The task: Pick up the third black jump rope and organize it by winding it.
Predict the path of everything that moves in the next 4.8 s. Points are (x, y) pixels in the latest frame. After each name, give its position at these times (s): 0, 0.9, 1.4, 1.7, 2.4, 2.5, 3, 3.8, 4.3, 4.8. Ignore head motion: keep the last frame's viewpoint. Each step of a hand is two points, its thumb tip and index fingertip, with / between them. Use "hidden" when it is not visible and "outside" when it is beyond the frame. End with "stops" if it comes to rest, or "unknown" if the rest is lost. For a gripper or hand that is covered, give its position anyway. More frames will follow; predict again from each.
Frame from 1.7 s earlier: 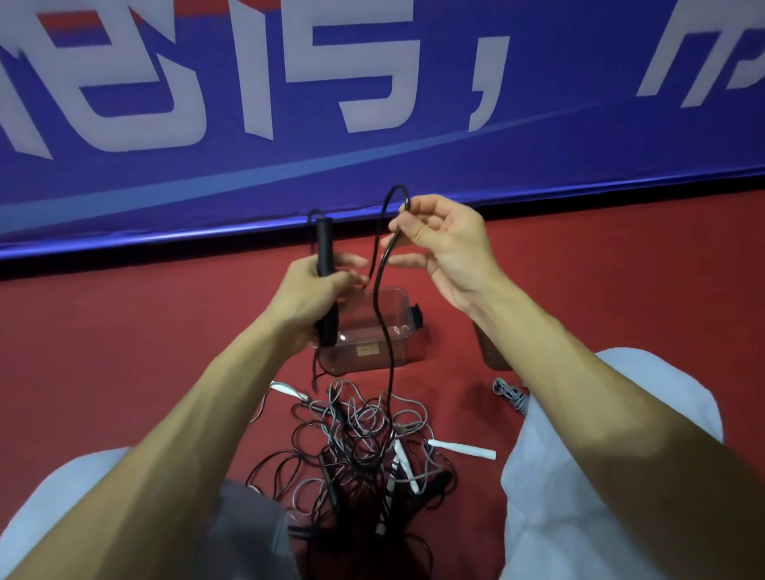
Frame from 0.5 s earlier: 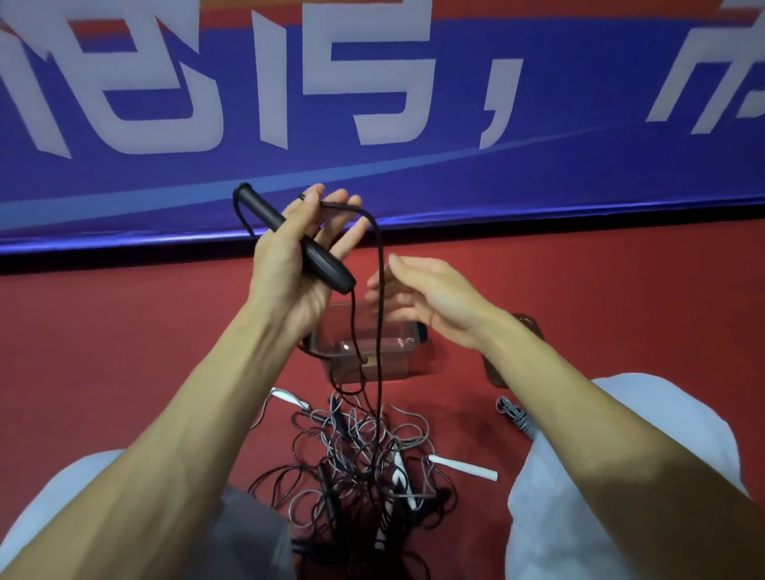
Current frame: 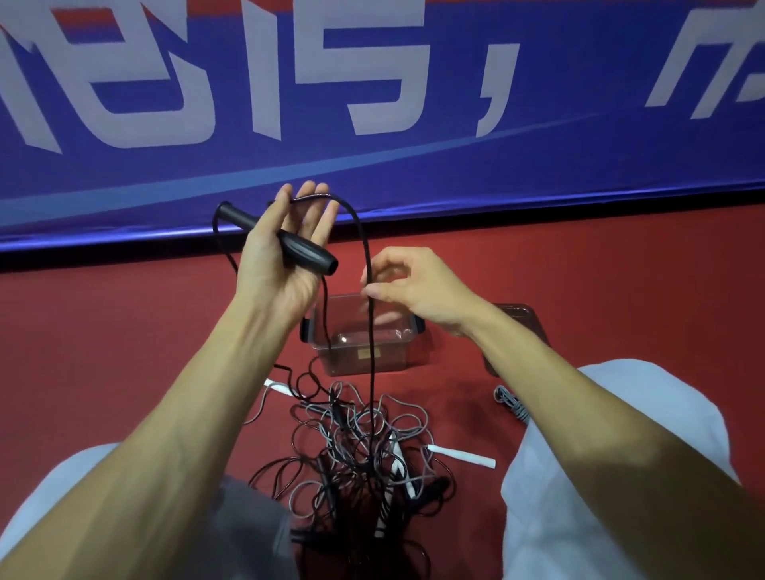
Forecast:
black jump rope: (299, 249) (371, 277) (341, 261) (317, 257) (314, 277) (328, 282) (374, 287) (288, 260) (309, 264) (364, 285)
left hand: (297, 191)/(305, 189) (401, 294)/(411, 292) (373, 251)/(380, 243) (322, 209)/(320, 206) (325, 231)/(332, 227) (360, 266)/(362, 256) (405, 298)/(410, 307) (285, 206)/(291, 203) (324, 227)/(334, 214) (385, 309)/(397, 307)
right hand: (366, 292)/(364, 284) (440, 217)/(450, 219) (383, 256)/(380, 258) (381, 271)/(365, 278) (377, 258)/(377, 250) (387, 240)/(389, 230) (442, 208)/(450, 210) (359, 299)/(342, 302) (385, 259)/(376, 249) (429, 205)/(434, 197)

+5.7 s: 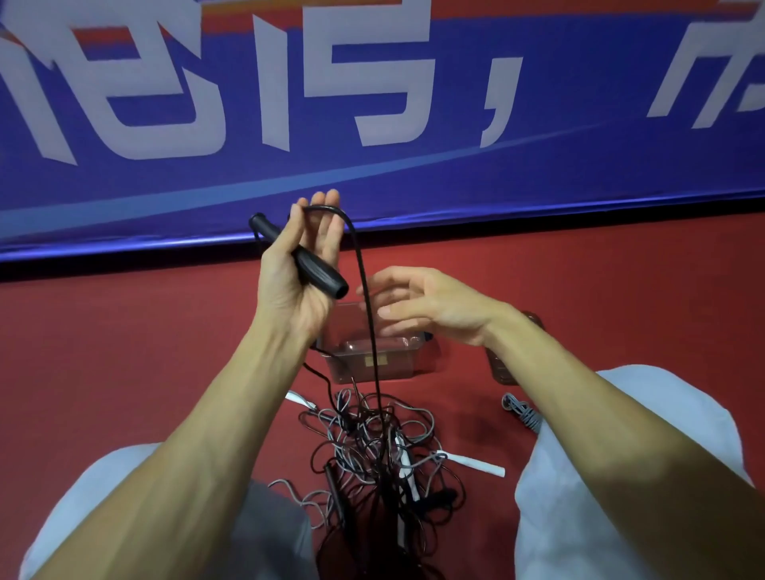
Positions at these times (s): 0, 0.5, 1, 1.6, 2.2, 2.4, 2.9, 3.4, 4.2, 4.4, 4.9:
black jump rope: (313, 265) (331, 292) (385, 300) (358, 264) (321, 284) (337, 284) (390, 297) (380, 294) (404, 315) (392, 287) (390, 285)
left hand: (305, 206)/(314, 202) (353, 250)/(364, 239) (413, 318)/(423, 318) (392, 249)/(402, 257) (329, 226)/(334, 227) (366, 280)/(370, 285) (399, 307)/(399, 315) (389, 310)/(401, 308) (432, 292)/(438, 301) (405, 287)/(395, 302) (402, 288)/(371, 291)
right hand: (379, 319)/(360, 299) (395, 272)/(394, 256) (446, 218)/(462, 211) (413, 276)/(406, 272) (400, 296)/(390, 291) (410, 265)/(404, 253) (421, 254)/(423, 243) (441, 228)/(447, 220) (464, 239)/(473, 236) (445, 253)/(432, 262) (425, 232)/(418, 280)

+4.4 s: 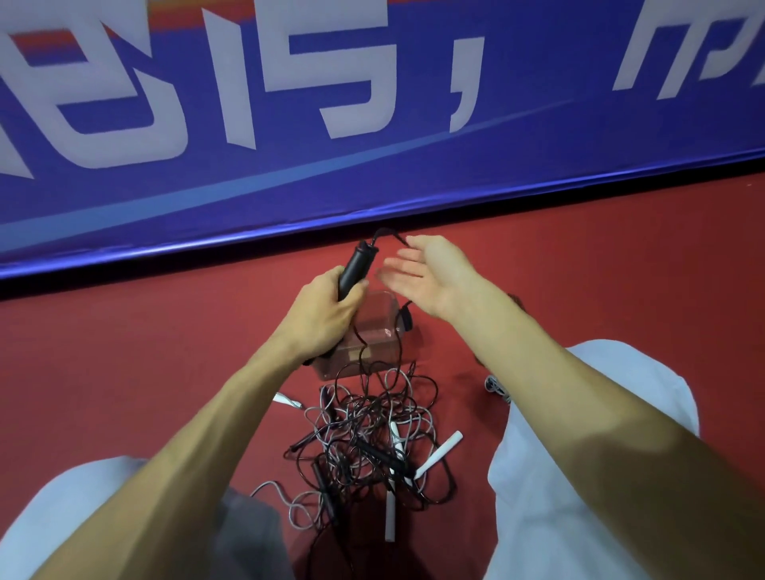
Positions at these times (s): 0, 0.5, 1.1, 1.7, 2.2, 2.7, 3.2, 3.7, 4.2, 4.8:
black jump rope: (353, 281) (349, 279) (340, 285) (356, 283) (347, 257) (264, 231) (265, 230) (342, 297) (387, 320) (334, 268)
left hand: (365, 280)/(356, 296) (360, 281)/(330, 287) (337, 289)/(324, 286) (362, 311)/(355, 307) (360, 278)/(347, 284) (298, 219)/(307, 237) (298, 234)/(270, 236) (345, 255)/(344, 310) (397, 309)/(368, 344) (307, 256)/(332, 291)
right hand: (404, 243)/(392, 252) (381, 223)/(378, 271) (365, 255)/(368, 281) (382, 234)/(394, 257) (396, 198)/(397, 249) (336, 326)/(344, 322) (357, 297)/(378, 320) (356, 255)/(394, 257) (362, 292)/(370, 272) (363, 278)/(360, 288)

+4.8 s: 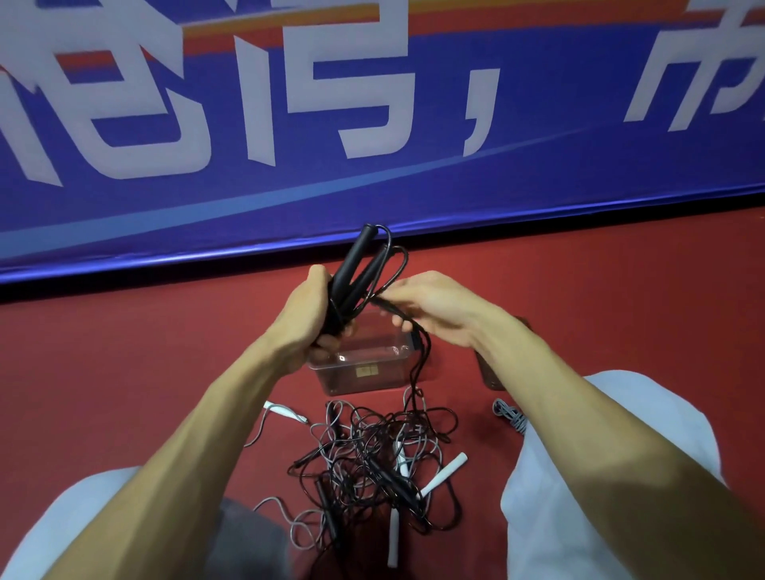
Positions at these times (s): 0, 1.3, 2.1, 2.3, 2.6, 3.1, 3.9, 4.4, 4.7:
black jump rope: (353, 287) (374, 347) (387, 285) (375, 278) (363, 274) (352, 283) (354, 297) (387, 337) (387, 348)
left hand: (328, 275)/(350, 309) (350, 317)/(331, 351) (388, 312)/(386, 265) (371, 285)/(372, 263) (345, 280)/(354, 270) (367, 296)/(331, 283) (347, 313)/(335, 290) (361, 361)/(361, 326) (360, 372)/(383, 339)
right hand: (380, 297)/(377, 307) (365, 317)/(376, 326) (430, 225)/(428, 274) (404, 266)/(394, 284) (372, 323)/(382, 338) (412, 320)/(379, 324) (382, 303)/(375, 294) (388, 319)/(421, 310) (377, 330)/(401, 329)

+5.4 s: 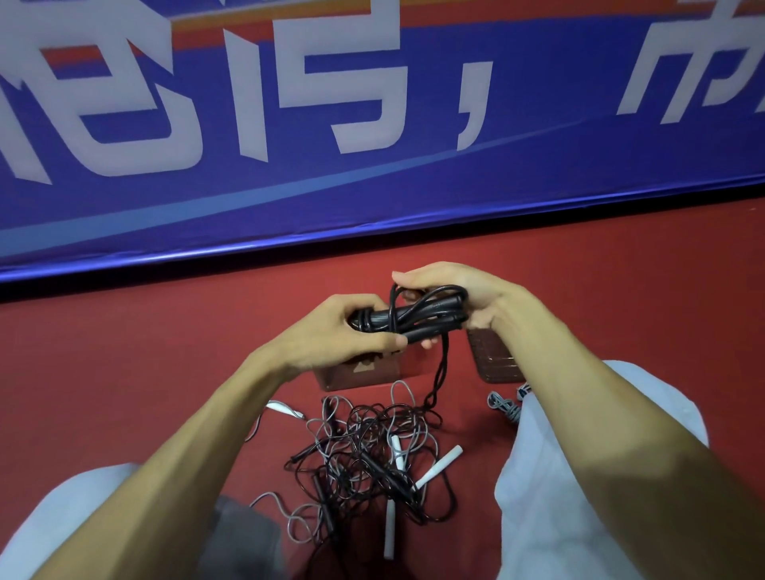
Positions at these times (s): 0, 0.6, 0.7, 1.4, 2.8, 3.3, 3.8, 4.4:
black jump rope: (406, 318) (366, 266) (357, 266) (357, 321) (365, 286) (347, 284) (340, 289) (374, 347)
left hand: (405, 341)/(391, 337) (356, 281)/(366, 238) (349, 278)/(353, 254) (346, 344)/(351, 291) (363, 266)/(369, 284) (332, 275)/(351, 266) (344, 289)/(333, 274) (364, 367)/(365, 358)
right hand: (390, 284)/(403, 302) (383, 272)/(370, 286) (374, 299)/(374, 319) (371, 309)/(368, 309) (373, 277)/(387, 302) (391, 348)/(385, 339) (395, 333)/(385, 331) (378, 324)/(364, 326)

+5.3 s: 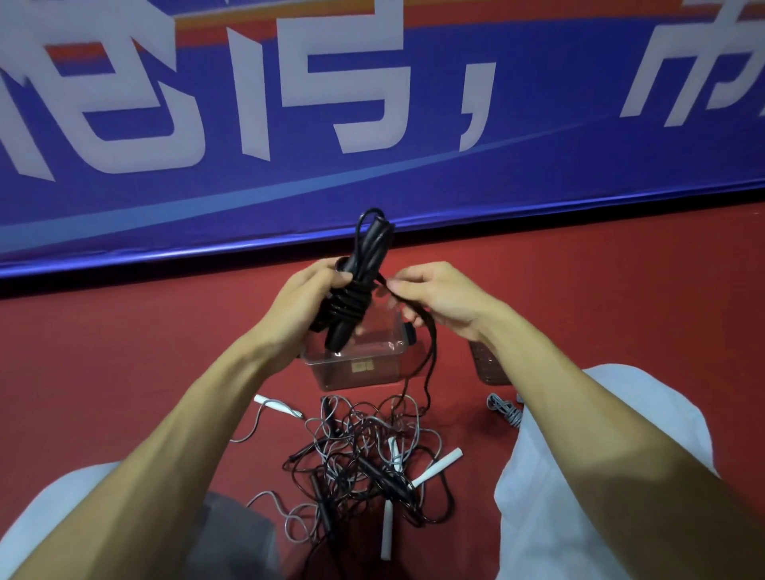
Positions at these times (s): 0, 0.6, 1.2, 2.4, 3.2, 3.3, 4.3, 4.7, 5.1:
black jump rope: (357, 285) (343, 294) (349, 324) (338, 294) (347, 314) (349, 321) (342, 293) (332, 300) (341, 302)
left hand: (347, 281)/(363, 274) (342, 290)/(345, 274) (337, 341)/(339, 321) (340, 274)/(353, 271) (350, 327)/(345, 301) (347, 336)/(352, 311) (349, 275)/(363, 253) (344, 279)/(347, 277) (350, 310)/(345, 287)
right hand: (386, 287)/(381, 294) (398, 340)/(401, 343) (382, 308)/(354, 306) (370, 300)/(369, 320) (381, 312)/(361, 317) (371, 308)/(355, 308) (381, 269)/(383, 300) (374, 304)/(387, 328) (384, 327)/(377, 330)

